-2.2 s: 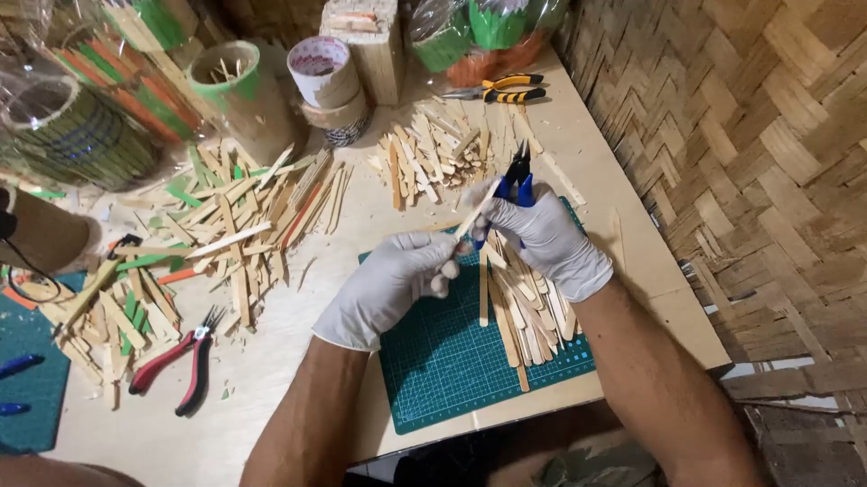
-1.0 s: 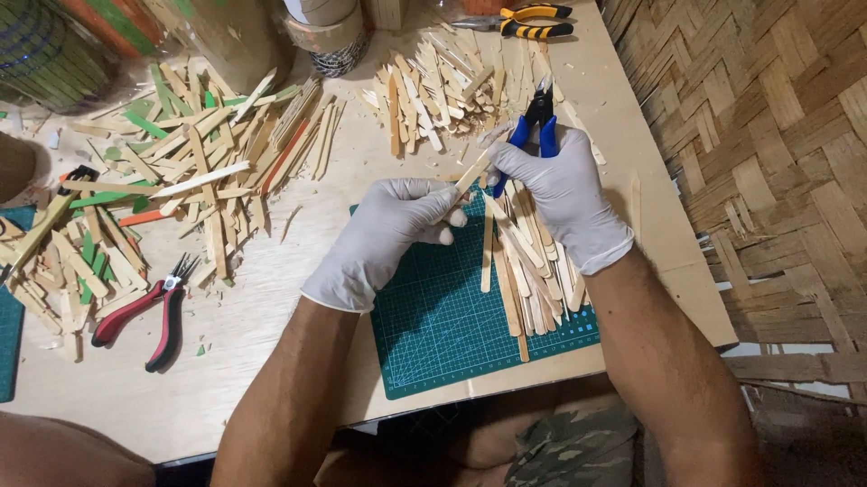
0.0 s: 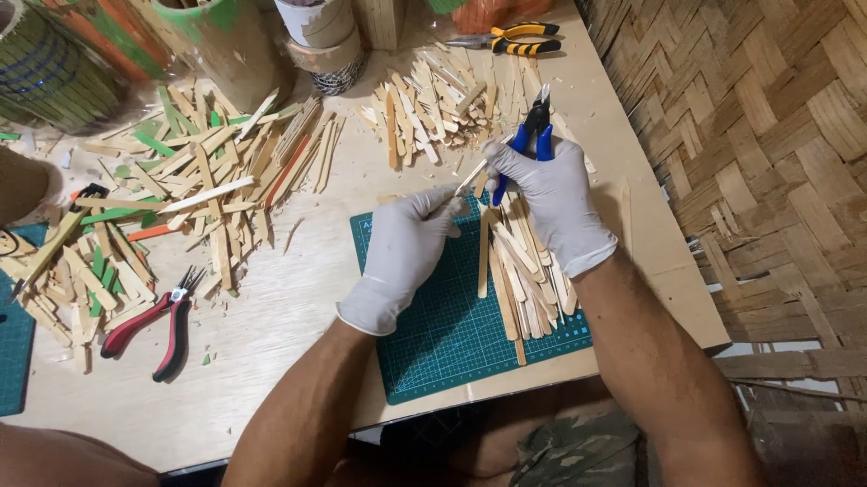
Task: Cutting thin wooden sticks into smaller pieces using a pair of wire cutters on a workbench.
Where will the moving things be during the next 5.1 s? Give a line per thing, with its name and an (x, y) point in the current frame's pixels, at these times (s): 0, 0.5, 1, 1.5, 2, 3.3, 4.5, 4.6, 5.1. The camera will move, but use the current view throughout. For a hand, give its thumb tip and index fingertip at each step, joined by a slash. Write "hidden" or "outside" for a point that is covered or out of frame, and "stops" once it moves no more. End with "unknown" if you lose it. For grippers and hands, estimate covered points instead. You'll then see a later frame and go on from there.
blue-handled wire cutters: (532, 133) (531, 133) (524, 134) (494, 153) (481, 174) (498, 159) (462, 190) stops
notched wooden craft stick: (471, 177) (473, 183) (474, 167) (467, 162) (458, 205) (448, 193) (440, 142) stops
left hand: (462, 204)/(465, 188) (466, 208)/(471, 196) (457, 201)/(472, 200) (463, 193)/(474, 194) (465, 191)/(456, 182) (432, 192)/(435, 185) (422, 164)/(430, 166) stops
right hand: (480, 144)/(492, 154) (475, 145)/(495, 154) (473, 148)/(485, 148) (458, 177)/(477, 174) (445, 200)/(450, 189) (462, 199)/(480, 196) (452, 187)/(452, 188) stops

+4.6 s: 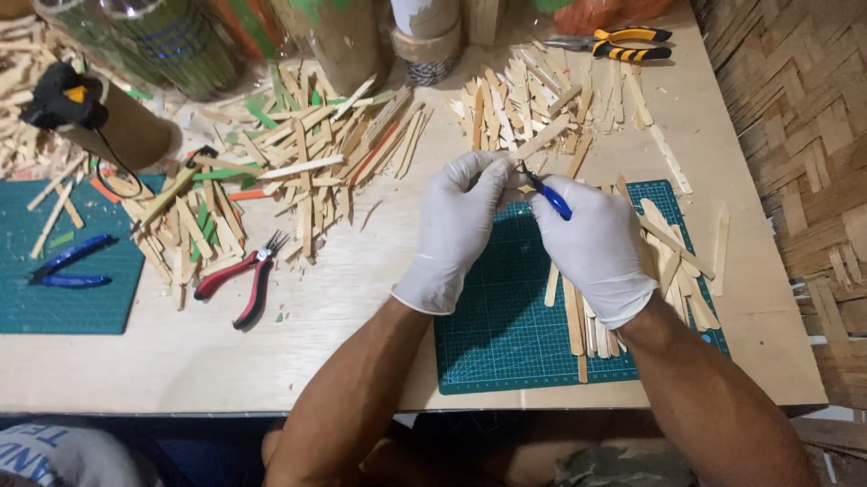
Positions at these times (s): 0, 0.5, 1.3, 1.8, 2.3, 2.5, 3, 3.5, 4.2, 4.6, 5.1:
blue-handled wire cutters: (547, 193) (542, 194) (540, 195) (537, 195) (542, 186) (576, 176) (632, 141) (677, 128) (616, 149) (552, 195) (553, 193)
notched wooden craft stick: (539, 139) (539, 139) (537, 143) (534, 145) (535, 138) (526, 130) (549, 169) (511, 217) (508, 230) stops
pale wooden craft stick: hidden hidden hidden hidden hidden hidden (564, 160) (573, 131) (522, 155) (507, 152) (511, 162)
left hand: (514, 161)/(521, 164) (511, 163)/(516, 162) (506, 164)/(512, 164) (504, 170)/(514, 171) (507, 160)/(511, 156) (504, 155)/(505, 148) (527, 163)/(531, 165) (507, 210)/(504, 193) (519, 154)/(517, 149) (494, 140)/(494, 156) (505, 152)/(506, 160)
right hand: (537, 190)/(538, 191) (533, 193)/(534, 193) (528, 190)/(544, 206) (522, 191)/(547, 213) (532, 187)/(542, 176) (547, 176)/(559, 167) (572, 147)/(585, 142) (624, 131)/(647, 125) (566, 151)/(580, 145) (531, 181)/(537, 203) (537, 184)/(545, 214)

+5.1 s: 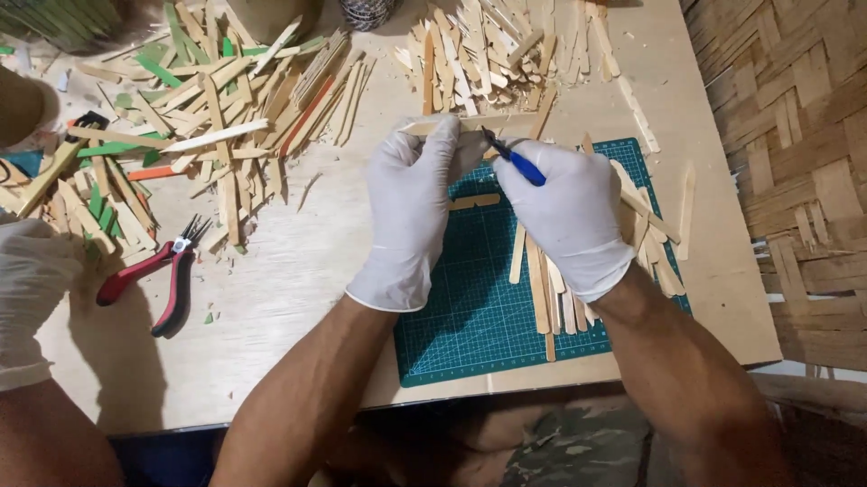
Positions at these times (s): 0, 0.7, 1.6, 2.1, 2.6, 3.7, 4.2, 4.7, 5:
blue-handled wire cutters: (516, 160) (514, 158) (512, 156) (513, 152) (512, 155) (584, 126) (581, 106) (547, 129) (528, 133)
pale wooden craft stick: (467, 124) (471, 122) (455, 125) (472, 121) (474, 131) (473, 116) (478, 123) (475, 102) (455, 92)
left hand: (459, 113)/(461, 122) (458, 111)/(459, 119) (474, 120)/(466, 115) (475, 119)/(474, 116) (489, 126)/(482, 123) (467, 118)/(461, 111) (512, 140)/(500, 133) (471, 127)/(476, 128) (484, 123)/(491, 127)
right hand: (499, 149)/(508, 184) (497, 154)/(506, 171) (489, 150)/(524, 182) (490, 151)/(530, 179) (496, 149)/(525, 178) (535, 115)/(553, 101) (521, 112)/(533, 116) (484, 145)/(503, 145) (461, 147)/(482, 162)

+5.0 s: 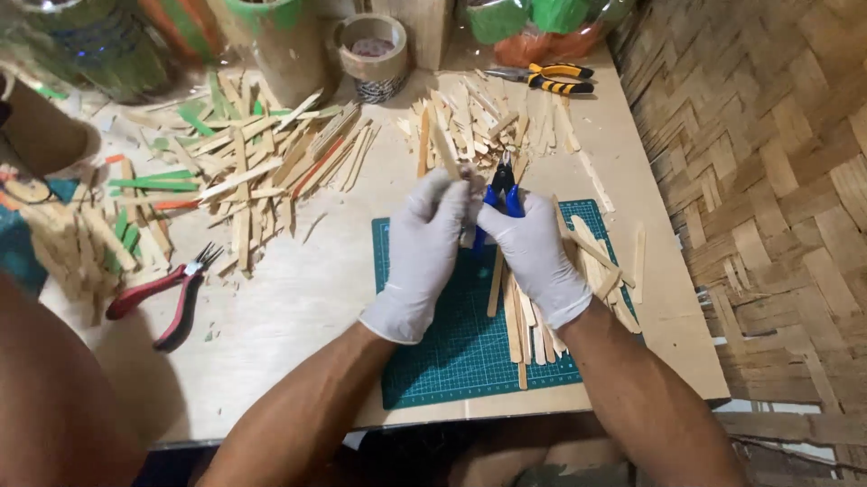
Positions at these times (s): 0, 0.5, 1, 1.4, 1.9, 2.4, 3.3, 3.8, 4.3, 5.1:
blue-handled wire cutters: (503, 187) (559, 164) (565, 162) (519, 190) (497, 205) (500, 208) (499, 205) (499, 207) (516, 203) (569, 163)
pale wooden craft stick: (444, 152) (496, 186) (472, 170) (441, 164) (446, 172) (450, 175) (451, 177) (454, 176) (437, 162) (492, 174)
left hand: (467, 177)/(473, 181) (485, 206)/(487, 196) (495, 188)/(487, 175) (445, 159)/(450, 172) (453, 167)/(457, 177) (457, 171)/(457, 176) (462, 172)/(466, 173) (466, 175)/(469, 177) (446, 158)/(451, 169) (469, 175)/(464, 168)
right hand: (447, 195)/(465, 208) (505, 169)/(516, 172) (516, 162)/(524, 166) (488, 184)/(494, 188) (480, 199)/(484, 205) (484, 200)/(490, 211) (482, 199)/(500, 214) (484, 202)/(505, 221) (485, 187)/(495, 182) (524, 158)/(531, 167)

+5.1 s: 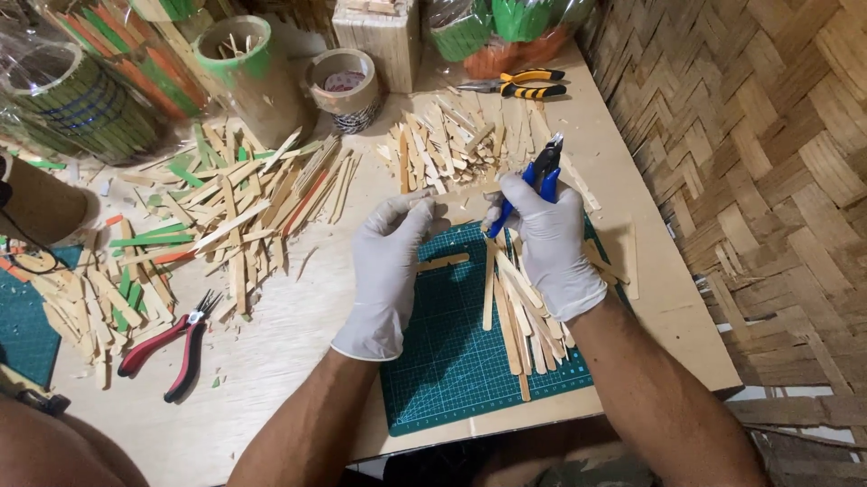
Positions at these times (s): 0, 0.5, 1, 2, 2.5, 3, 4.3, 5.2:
blue-handled wire cutters: (539, 173) (488, 215) (476, 223) (475, 225) (476, 223) (477, 224) (472, 227) (538, 173)
pale wooden craft stick: (465, 195) (448, 170) (459, 187) (467, 192) (468, 193) (468, 195) (469, 201) (455, 191)
left hand: (440, 200)/(435, 192) (410, 186)/(421, 187) (427, 197)/(433, 197) (434, 198)/(441, 196) (433, 199)/(440, 198) (436, 200)/(442, 197) (433, 206)/(444, 219) (421, 195)/(427, 201)
right hand: (495, 175)/(504, 181) (456, 210)/(468, 203) (455, 214)/(464, 221) (455, 215)/(464, 225) (463, 224)/(470, 226) (462, 224)/(482, 239) (459, 225)/(485, 241) (492, 173)/(498, 169)

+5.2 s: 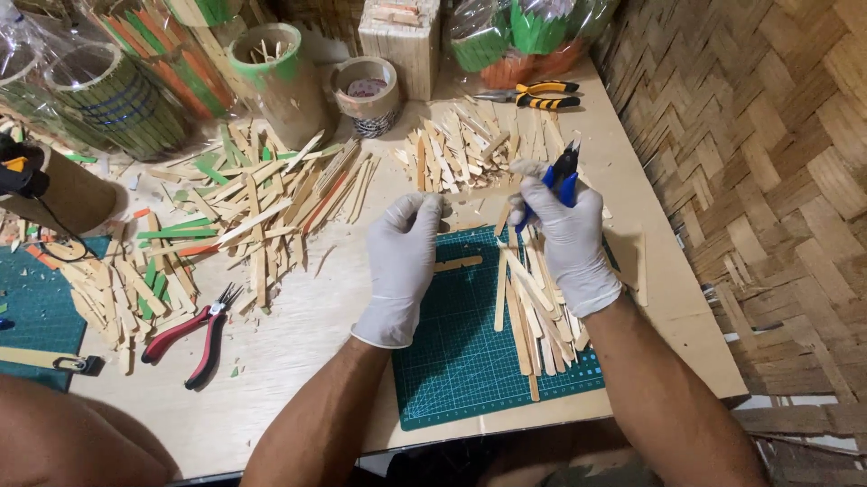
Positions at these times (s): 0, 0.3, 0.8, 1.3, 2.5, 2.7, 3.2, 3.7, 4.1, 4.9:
blue-handled wire cutters: (558, 179) (560, 176) (552, 181) (564, 177) (563, 184) (563, 185) (576, 175) (555, 182) (557, 184) (578, 174)
notched wooden craft stick: (457, 264) (457, 264) (457, 264) (457, 264) (457, 264) (457, 264) (457, 264) (460, 264) (463, 263) (442, 206)
pale wooden craft stick: (477, 193) (475, 191) (470, 198) (475, 192) (504, 187) (505, 201) (492, 195) (504, 211) (501, 225) (506, 212)
left hand: (444, 196)/(449, 203) (459, 201)/(458, 194) (461, 208)/(454, 196) (476, 236)/(466, 229) (466, 220)/(467, 187) (470, 222)/(475, 211) (484, 226)/(480, 219) (495, 244)/(493, 234) (448, 265)/(448, 251) (448, 214)/(440, 184)
right hand: (514, 177)/(520, 174) (507, 178)/(518, 188) (501, 183)/(513, 191) (510, 177)/(522, 184) (504, 191)/(511, 187) (525, 191)/(533, 191) (527, 176)/(529, 172) (509, 191)/(519, 191) (512, 188)/(523, 187) (532, 179)/(532, 180)

